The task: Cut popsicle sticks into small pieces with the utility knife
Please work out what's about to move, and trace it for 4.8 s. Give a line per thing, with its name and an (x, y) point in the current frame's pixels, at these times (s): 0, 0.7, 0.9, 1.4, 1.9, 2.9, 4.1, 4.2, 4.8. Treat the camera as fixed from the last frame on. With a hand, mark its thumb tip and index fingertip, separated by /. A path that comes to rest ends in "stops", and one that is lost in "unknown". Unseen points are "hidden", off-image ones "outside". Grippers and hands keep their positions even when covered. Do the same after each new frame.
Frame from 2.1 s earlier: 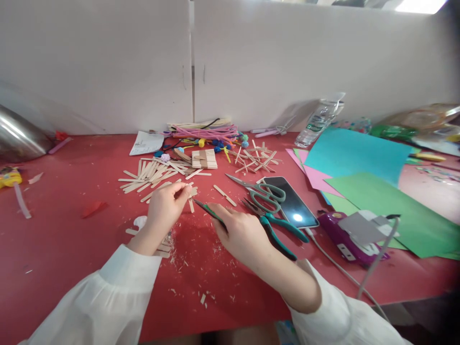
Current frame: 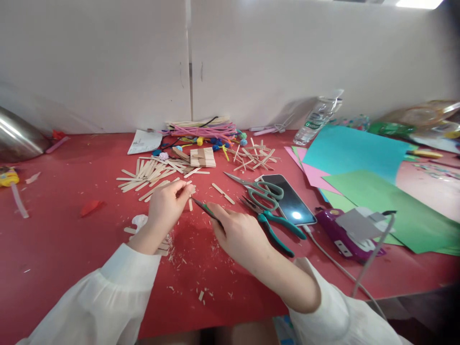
green and black utility knife: (210, 212) (210, 212) (211, 211) (209, 212) (206, 211) (216, 200) (210, 202) stops
wooden popsicle stick: (190, 198) (189, 199) (188, 197) (189, 196) (189, 197) (175, 182) (183, 174) (184, 174) (187, 176)
left hand: (191, 186)/(190, 192) (189, 185)/(189, 190) (187, 184)/(188, 189) (188, 184)/(187, 186) (189, 184)/(189, 187) (184, 180)/(181, 185) (193, 184)/(187, 187) (193, 184)/(187, 188) (186, 188)/(183, 192)
right hand: (217, 221)/(208, 209) (217, 221)/(207, 210) (216, 220)/(206, 207) (214, 220)/(207, 208) (215, 222)/(206, 208) (216, 208)/(208, 198) (212, 211)/(201, 188) (212, 212)/(201, 189) (212, 216)/(198, 190)

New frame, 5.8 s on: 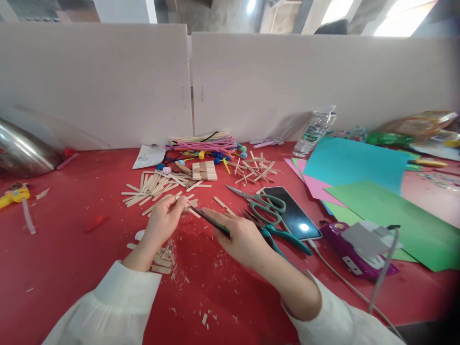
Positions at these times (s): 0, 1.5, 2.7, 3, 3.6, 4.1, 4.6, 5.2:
green and black utility knife: (211, 220) (210, 227) (209, 229) (209, 230) (204, 225) (206, 223) (203, 223) (210, 227)
right hand: (219, 229)/(201, 209) (214, 236)/(199, 215) (215, 240)/(203, 216) (216, 239)/(201, 215) (217, 241)/(201, 217) (219, 240)/(203, 216) (217, 241)/(203, 216) (219, 236)/(204, 214)

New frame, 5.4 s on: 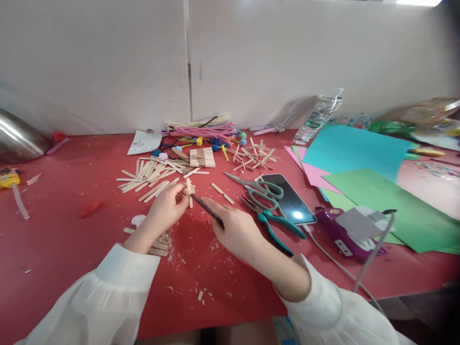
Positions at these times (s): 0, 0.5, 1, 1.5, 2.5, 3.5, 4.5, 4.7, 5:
green and black utility knife: (209, 211) (211, 208) (217, 199) (212, 204) (211, 204) (211, 203) (210, 192) (209, 193) (208, 207)
wooden popsicle stick: (190, 193) (190, 187) (184, 186) (185, 181) (184, 181) (186, 182) (201, 198) (191, 198) (181, 190)
left hand: (190, 194)/(190, 195) (190, 197)/(193, 201) (187, 194)/(192, 190) (195, 190)/(193, 196) (192, 191)/(193, 193) (189, 191)/(192, 186) (205, 200)/(205, 200) (194, 190)/(190, 198) (181, 184)/(178, 190)
right hand: (216, 219)/(200, 198) (217, 217)/(201, 194) (220, 210)/(205, 187) (215, 212)/(202, 190) (218, 211)/(201, 191) (218, 210)/(203, 189) (204, 206)/(210, 212) (205, 206)/(205, 201) (212, 216)/(201, 194)

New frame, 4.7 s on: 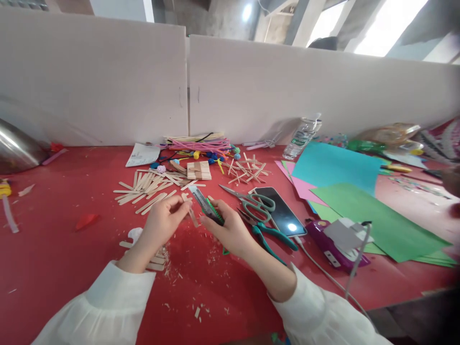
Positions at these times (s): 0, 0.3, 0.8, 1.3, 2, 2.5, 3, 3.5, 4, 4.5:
green and black utility knife: (208, 206) (206, 220) (205, 223) (197, 221) (201, 218) (205, 224) (205, 224) (200, 218) (204, 224) (206, 222)
wooden popsicle stick: (190, 210) (180, 203) (182, 205) (183, 207) stops
left hand: (193, 203)/(189, 210) (181, 197)/(177, 203) (182, 200)/(182, 207) (187, 200)/(184, 208) (186, 198)/(185, 207) stops
right hand: (203, 218)/(203, 214) (210, 228)/(199, 207) (211, 232)/(196, 211) (214, 237)/(195, 215) (215, 231)/(197, 212) stops

